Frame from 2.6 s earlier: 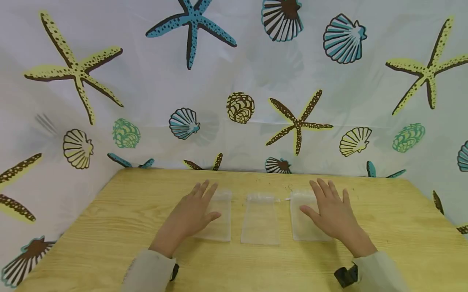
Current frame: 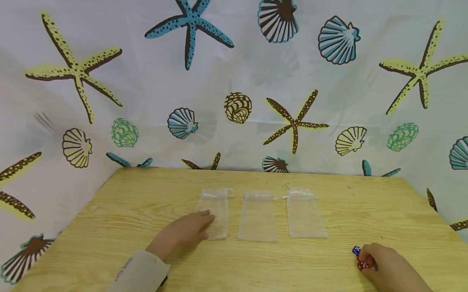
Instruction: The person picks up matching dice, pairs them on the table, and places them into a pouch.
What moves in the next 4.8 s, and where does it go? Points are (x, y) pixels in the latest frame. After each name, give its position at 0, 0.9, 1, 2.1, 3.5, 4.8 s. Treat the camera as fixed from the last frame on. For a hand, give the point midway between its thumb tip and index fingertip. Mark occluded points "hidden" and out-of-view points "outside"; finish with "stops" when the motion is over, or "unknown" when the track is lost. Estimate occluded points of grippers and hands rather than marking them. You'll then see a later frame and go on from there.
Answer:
red die: (362, 265) (324, 246) (319, 245) (276, 253) stops
right hand: (335, 254) (301, 240) (297, 239) (260, 245) (331, 243) (342, 250)

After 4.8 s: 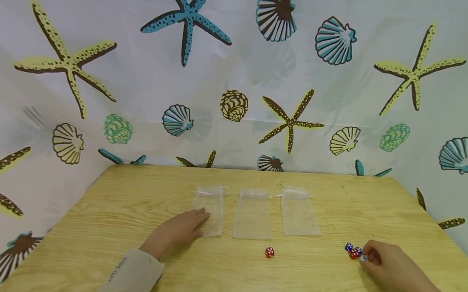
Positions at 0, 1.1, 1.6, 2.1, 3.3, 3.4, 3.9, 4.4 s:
red die: (354, 254) (350, 253) (329, 245) (295, 246) (285, 251) stops
right hand: (335, 248) (325, 244) (305, 236) (277, 237) (271, 237) (273, 235) (280, 236) (276, 230)

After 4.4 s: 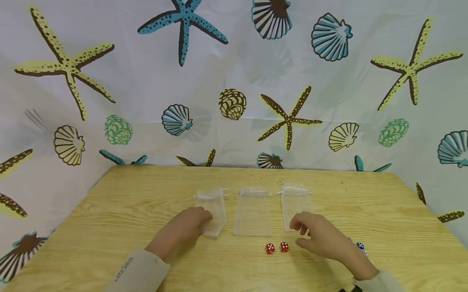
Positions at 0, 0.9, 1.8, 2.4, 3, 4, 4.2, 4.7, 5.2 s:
sheer white drawstring pouch: (211, 212) (213, 207) (242, 190) (252, 196) (261, 195) (254, 206) (252, 207) (248, 204) (256, 211)
left hand: (198, 216) (197, 212) (227, 198) (234, 201) (243, 206) (232, 187) (231, 188) (228, 187) (236, 194)
right hand: (275, 227) (260, 207) (254, 179) (252, 183) (262, 179) (255, 182) (254, 182) (259, 178) (255, 182)

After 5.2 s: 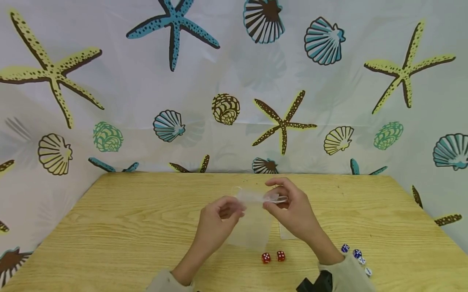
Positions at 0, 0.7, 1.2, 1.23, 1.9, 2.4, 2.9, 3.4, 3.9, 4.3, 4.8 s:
right hand: (249, 189) (246, 199) (245, 199) (245, 199) (241, 201) (240, 198) (241, 201) (239, 204) (251, 212) (261, 224) (262, 238)

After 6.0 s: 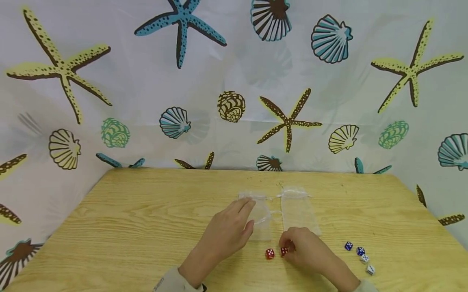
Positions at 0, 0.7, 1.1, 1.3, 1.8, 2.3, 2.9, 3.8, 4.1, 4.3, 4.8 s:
red die: (284, 251) (284, 252) (284, 250) (284, 249) (277, 224) (269, 215) (264, 216) (258, 214) (257, 217) stops
right hand: (267, 242) (268, 242) (268, 242) (268, 242) (261, 219) (253, 210) (250, 211) (249, 212) stops

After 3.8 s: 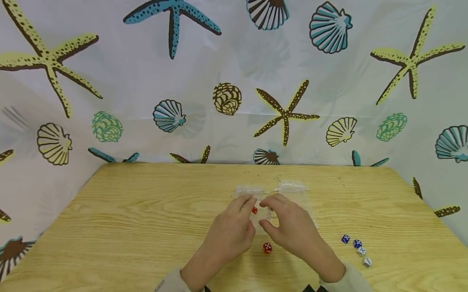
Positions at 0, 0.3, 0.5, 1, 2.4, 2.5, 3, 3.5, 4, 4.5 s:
red die: (268, 247) (268, 247) (268, 247) (268, 247) (268, 247) (268, 247) (267, 248) (266, 249) (270, 244) (273, 228)
right hand: (245, 208) (245, 210) (246, 209) (247, 211) (251, 234) (249, 234) (251, 239) (252, 239) (253, 236) (255, 221)

